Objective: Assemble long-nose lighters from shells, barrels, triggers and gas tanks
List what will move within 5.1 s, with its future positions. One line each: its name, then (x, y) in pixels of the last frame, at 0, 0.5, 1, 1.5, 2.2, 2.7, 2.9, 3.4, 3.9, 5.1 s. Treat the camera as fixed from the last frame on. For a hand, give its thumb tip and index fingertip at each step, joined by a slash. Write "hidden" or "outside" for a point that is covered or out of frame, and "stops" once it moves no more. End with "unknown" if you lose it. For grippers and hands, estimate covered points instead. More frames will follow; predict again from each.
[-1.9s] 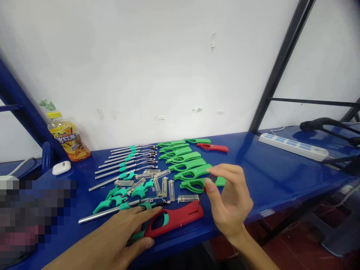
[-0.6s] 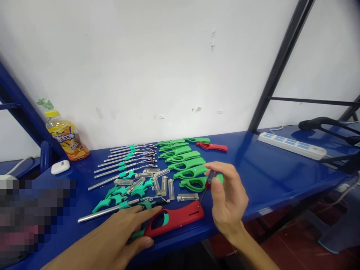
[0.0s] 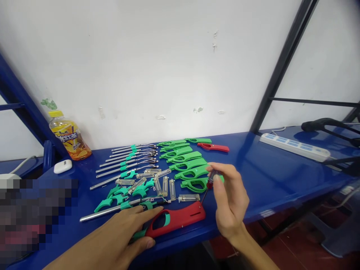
small dark-handled screwdriver: (209, 184) (215, 184) (211, 192) (212, 185) (211, 187) (212, 188) (208, 187) (213, 184) (219, 197) (210, 195)
right hand: (216, 179)/(210, 166) (208, 178)/(213, 172) (217, 178)/(219, 170) (217, 181)/(213, 171) (215, 181)/(216, 172) (212, 183)/(216, 176) (210, 181)/(213, 170) (211, 181)/(215, 172) (197, 193)/(199, 201) (198, 197)/(201, 203)

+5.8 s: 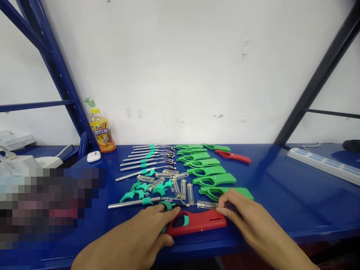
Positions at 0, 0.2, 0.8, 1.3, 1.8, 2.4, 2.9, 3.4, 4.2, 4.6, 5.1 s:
red lighter shell half (outer side up): (196, 222) (197, 220) (196, 221) (196, 225) (195, 226) (198, 212) (215, 190) (224, 208) (202, 222) (201, 222) (198, 224)
small dark-handled screwdriver: (231, 206) (232, 205) (230, 205) (230, 204) hidden hidden (266, 181) (281, 200) (269, 213) (263, 206) (258, 208)
metal barrel with teal collar and wires: hidden hidden hidden (101, 239) (105, 239) (104, 217) (117, 205) (171, 207) (173, 219) (169, 221) (166, 225)
teal plastic trigger: (186, 221) (186, 219) (186, 220) (186, 223) (187, 222) (188, 209) (202, 194) (208, 209) (214, 227) (214, 226) (209, 227)
left hand: (169, 239)/(180, 211) (170, 237)/(180, 210) (167, 240)/(181, 213) (164, 240)/(179, 214) (169, 241)/(185, 213) (167, 221)/(181, 206) (180, 204)/(183, 206) (177, 208)/(185, 206) (181, 226)/(183, 230) (180, 225)/(178, 232) (175, 229)/(175, 232)
right hand: (220, 204)/(221, 213) (220, 204)/(222, 213) (219, 202)/(220, 212) (218, 199)/(217, 209) (175, 179)/(177, 185) (219, 202)/(211, 197) (229, 185)/(233, 184) (241, 216)/(236, 190) (198, 246)/(202, 225) (200, 237)/(207, 228) (196, 236)/(201, 228)

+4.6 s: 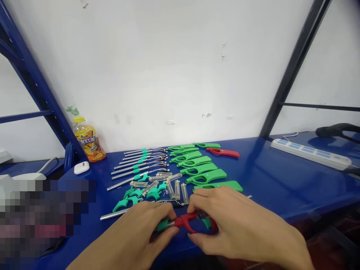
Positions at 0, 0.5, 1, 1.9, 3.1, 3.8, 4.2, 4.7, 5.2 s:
red lighter shell half (outer side up): (193, 221) (190, 224) (185, 227) (176, 229) (250, 178) (264, 186) stops
small dark-handled screwdriver: (248, 197) (244, 199) (232, 206) (218, 203) (294, 191) (229, 216) (231, 218) (234, 219) (236, 217)
metal barrel with teal collar and wires: (163, 225) (158, 231) (159, 225) hidden (108, 245) (114, 244) (118, 244) stops
teal plastic trigger: (206, 223) (202, 225) (194, 228) (190, 231) (188, 227) (184, 223) (176, 213) hidden hidden
clear gas tank: hidden hidden hidden hidden (209, 217) (208, 215) (209, 217) (207, 213) (209, 209)
left hand: (174, 228)/(173, 235) (170, 232)/(171, 235) (165, 225)/(169, 228) (155, 234)/(167, 223) (174, 221)/(177, 228) (170, 213)/(174, 225) (165, 205)/(170, 209) (189, 216)/(194, 221) (176, 217)/(194, 216)
right hand: (194, 236)/(200, 226) (191, 235)/(194, 227) (184, 233)/(185, 227) (176, 234)/(179, 230) (238, 170)/(243, 174) (211, 220)/(203, 215) (213, 218)/(206, 219) (212, 214)/(205, 214) (212, 212)/(203, 208)

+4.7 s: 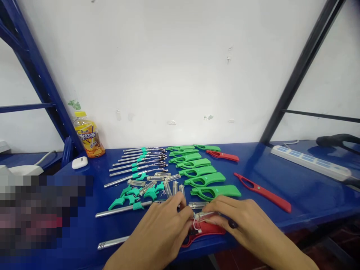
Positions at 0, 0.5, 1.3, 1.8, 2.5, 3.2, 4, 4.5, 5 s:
red lighter shell half (inner side up): (198, 231) (198, 231) (198, 231) (198, 231) (198, 231) (185, 223) (190, 226) stops
small dark-handled screwdriver: (232, 224) (234, 221) (234, 222) (220, 218) (218, 225) (215, 232) (222, 235) stops
metal barrel with teal collar and wires: (115, 242) (115, 242) (115, 242) (115, 242) (115, 242) (151, 226) (143, 223) (145, 224) (148, 229)
clear gas tank: (205, 215) (206, 212) (202, 206) (193, 202) (175, 193) (166, 196) stops
left hand: (186, 217)/(191, 223) (173, 218)/(191, 218) (183, 208)/(187, 212) (162, 195)/(167, 201) (142, 191)/(143, 198) (154, 221)/(157, 221) (150, 221)/(155, 228) (152, 224)/(159, 230) (146, 233)/(159, 234)
right hand: (209, 217)/(202, 216) (210, 215)/(200, 210) (207, 210)/(196, 206) (197, 206)/(190, 201) (173, 196)/(177, 195) (192, 224)/(196, 217) (199, 228)/(199, 226) stops

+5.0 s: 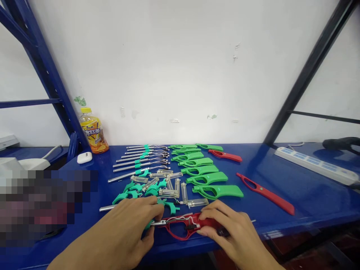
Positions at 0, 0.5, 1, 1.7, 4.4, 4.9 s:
red lighter shell half (outer side up): (267, 193) (267, 193) (267, 193) (267, 193) (260, 188) (275, 187)
small dark-handled screwdriver: (223, 232) (222, 232) (222, 231) (222, 230) (338, 220) (287, 224)
metal barrel with teal collar and wires: (151, 224) (158, 223) (158, 215) (160, 203) (240, 164) (240, 164)
left hand: (148, 228)/(161, 229) (145, 227)/(158, 227) (155, 214)/(161, 220) (160, 202)/(166, 205) (148, 219)/(164, 204) (149, 221)/(160, 216)
right hand: (199, 227)/(199, 222) (199, 228)/(199, 224) (200, 224)/(199, 223) (201, 223)/(198, 222) (258, 181)/(257, 179) (274, 195)/(269, 184)

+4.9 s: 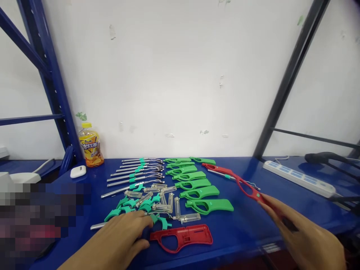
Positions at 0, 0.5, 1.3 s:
red lighter shell half (outer side up): (263, 200) (186, 235) (184, 237)
red lighter shell half (inner side up): (183, 236) (182, 244) (180, 247)
small dark-handled screwdriver: (273, 238) (215, 244) (212, 246)
left hand: (142, 238)/(154, 233) (145, 246)/(156, 237) (150, 237)/(154, 241)
right hand: (261, 209)/(257, 198) (192, 243)/(183, 228) (190, 246)/(182, 231)

